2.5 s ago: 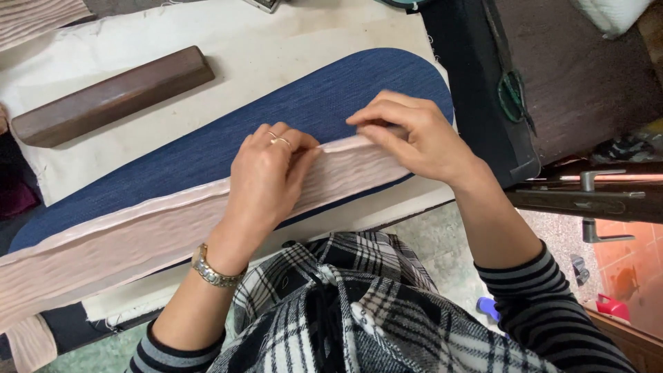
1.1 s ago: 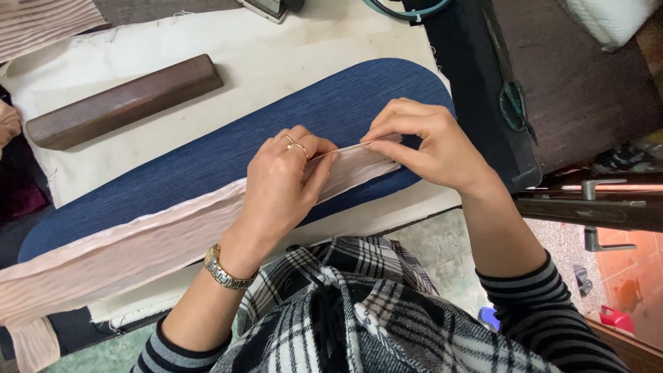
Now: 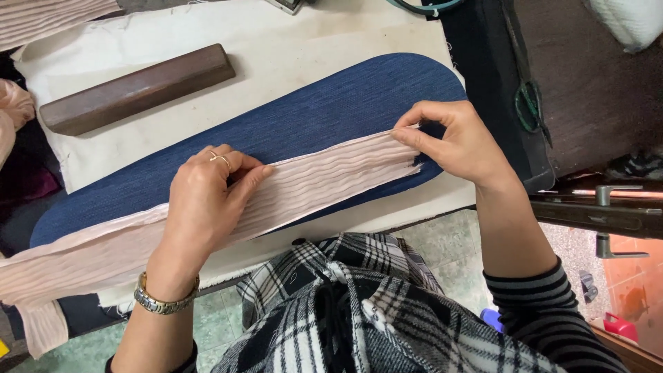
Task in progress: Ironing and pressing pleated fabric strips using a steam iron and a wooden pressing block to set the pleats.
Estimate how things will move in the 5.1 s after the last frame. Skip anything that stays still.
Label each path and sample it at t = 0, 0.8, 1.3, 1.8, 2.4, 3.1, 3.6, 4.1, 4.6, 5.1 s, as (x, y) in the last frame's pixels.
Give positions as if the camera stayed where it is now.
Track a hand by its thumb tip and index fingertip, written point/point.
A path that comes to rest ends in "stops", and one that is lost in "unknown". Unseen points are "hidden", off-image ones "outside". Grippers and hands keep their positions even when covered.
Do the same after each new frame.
pink pleated fabric strip: (202, 223) (206, 227) (222, 223) (225, 218) (254, 221) (253, 220) (245, 219) (259, 216) (267, 224) (271, 222)
steam iron with red knob: (288, 5) (288, 5) (288, 5) (288, 5) (288, 5) (288, 5) outside outside (473, 69) (472, 77)
left hand: (268, 167)/(259, 176) (262, 186)/(256, 191) (261, 175)/(240, 190) (279, 175)/(292, 165) (383, 197)/(358, 135) (389, 203)/(386, 127) (354, 164)/(379, 113) (379, 176)/(380, 118) (379, 204)/(391, 135) (378, 207)/(388, 134)
right hand: (395, 134)/(392, 132) (405, 137)/(399, 136) (407, 136)/(404, 131) (407, 134)/(407, 133) (406, 134)/(408, 130) (397, 8)/(401, 12) outside outside (521, 64)/(500, 47) (528, 87)/(493, 56)

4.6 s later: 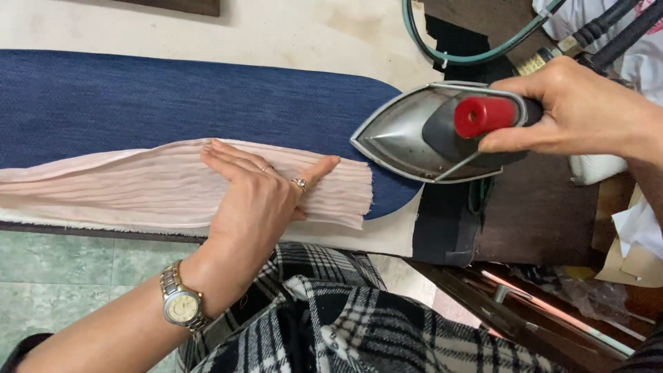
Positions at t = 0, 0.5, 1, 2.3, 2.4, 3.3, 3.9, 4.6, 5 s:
pink pleated fabric strip: (166, 189) (170, 189) (166, 187) (107, 181) (105, 185) (87, 181) (71, 179) (83, 174) (52, 180)
steam iron with red knob: (445, 133) (441, 140) (426, 143) (338, 119) (329, 117) (243, 102) (205, 97) (222, 97) (226, 96)
left hand: (301, 218)/(341, 157) (299, 221)/(339, 155) (271, 180)/(335, 156) (248, 207)/(192, 142) (231, 205)/(169, 141) (79, 174)/(2, 139) (25, 153)/outside outside outside
right hand: (484, 150)/(475, 125) (481, 174)/(466, 130) (462, 178)/(469, 128) (350, 148)/(382, 104) (340, 142)/(361, 97) (229, 117)/(258, 78) (185, 111)/(217, 81) (215, 106)/(236, 64) (226, 107)/(247, 63)

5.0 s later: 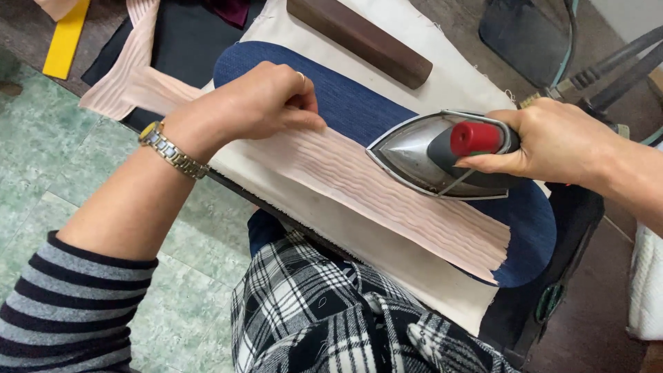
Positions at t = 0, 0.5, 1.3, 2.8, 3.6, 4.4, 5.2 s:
pink pleated fabric strip: (326, 166) (327, 166) (324, 162) (355, 167) (358, 169) (342, 159) (340, 162)
steam iron with red knob: (443, 155) (433, 147) (362, 105) (542, 198) (516, 48) (546, 70) (546, 70)
dark wooden pressing block: (359, 40) (359, 40) (359, 40) (359, 40) (359, 40) (385, 25) (464, 195)
left hand: (319, 127)/(302, 126) (310, 126)/(290, 124) (235, 88)/(222, 91) (305, 134)/(304, 132) (307, 130)/(302, 125) (299, 127)/(293, 123) (299, 130)/(298, 130)
right hand: (466, 168)/(481, 144) (450, 160)/(467, 138) (350, 106)/(400, 86) (572, 184)/(587, 192) (536, 7)/(540, 31) (398, 54)/(411, 9) (488, 230)/(502, 192)

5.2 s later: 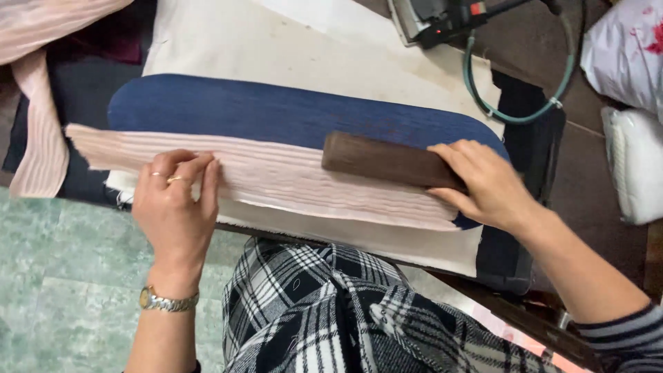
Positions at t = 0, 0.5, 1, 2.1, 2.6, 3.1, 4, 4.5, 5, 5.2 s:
pink pleated fabric strip: (267, 176) (279, 177) (272, 180) (379, 187) (375, 189) (372, 184) (384, 191) (375, 183) (373, 191) (371, 193)
steam iron with red knob: (435, 19) (435, 19) (435, 19) (435, 19) (435, 19) (435, 19) outside outside (445, 104) (415, 130)
dark wooden pressing block: (399, 164) (344, 34) (331, 44) stops
left hand: (213, 160)/(211, 161) (219, 157)/(205, 135) (216, 162)/(202, 147) (316, 145)/(305, 143) (282, 144)/(274, 144) (263, 139)/(250, 144) (258, 137)/(228, 125) (261, 130)/(241, 135) (252, 137)/(247, 130) (249, 140)/(246, 133)
right hand: (431, 189)/(431, 150) (362, 61)/(372, 27) (399, 80)/(404, 73) (538, 162)/(544, 151) (386, 196)/(380, 170) (384, 196)/(378, 169) outside outside (494, 86)/(479, 67) (461, 139)/(455, 113)

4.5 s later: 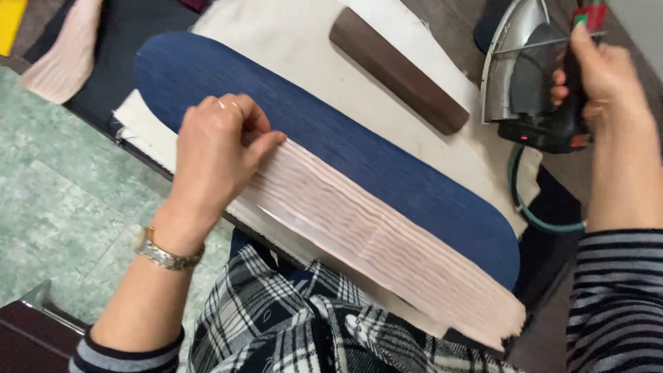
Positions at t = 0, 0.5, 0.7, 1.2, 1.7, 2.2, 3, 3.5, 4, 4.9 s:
steam iron with red knob: (534, 78) (477, 190) (436, 213) (412, 197) (371, 166) (333, 147) (532, 70) (518, 56) (510, 89) (510, 89)
dark wooden pressing block: (399, 70) (399, 70) (399, 70) (399, 70) (399, 70) (399, 70) (399, 70) (399, 70) (391, 67) (450, 82)
left hand: (283, 140)/(260, 138) (271, 143)/(270, 134) (267, 145)/(267, 137) (262, 144)/(266, 136) (254, 142)/(245, 121) (242, 160)/(222, 140) (242, 162)/(218, 144) (243, 154)/(217, 138) (237, 160)/(213, 146) (227, 164)/(222, 149)
right hand: (575, 24)/(566, 63) (536, 197)/(529, 170) (478, 245)/(484, 212) (440, 223)/(479, 201) (389, 186)/(424, 159) (338, 156)/(378, 123) (542, 10)/(545, 45) (529, 6)/(547, 23) (394, 91)/(408, 55) (444, 100)/(465, 73)

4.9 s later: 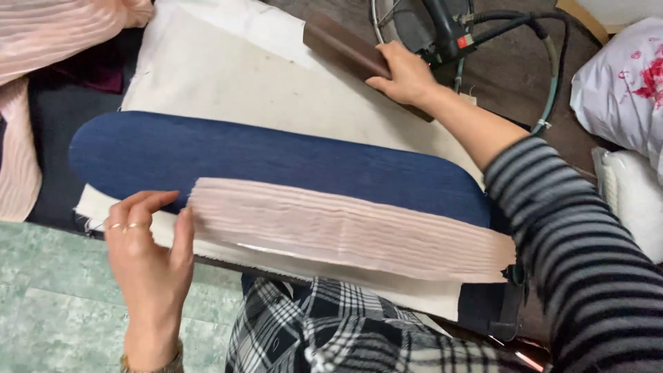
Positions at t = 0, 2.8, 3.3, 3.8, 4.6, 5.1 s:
pink pleated fabric strip: (347, 228) (278, 173) (285, 171) (283, 174) (293, 157) (280, 152)
steam iron with red knob: (425, 29) (425, 29) (425, 29) (425, 29) (429, 12) (420, 21)
right hand: (367, 81)/(375, 52) (459, 238)/(466, 242) (460, 241)/(459, 243) (468, 240)/(472, 247) (445, 28)/(461, 4) outside/(430, 8)

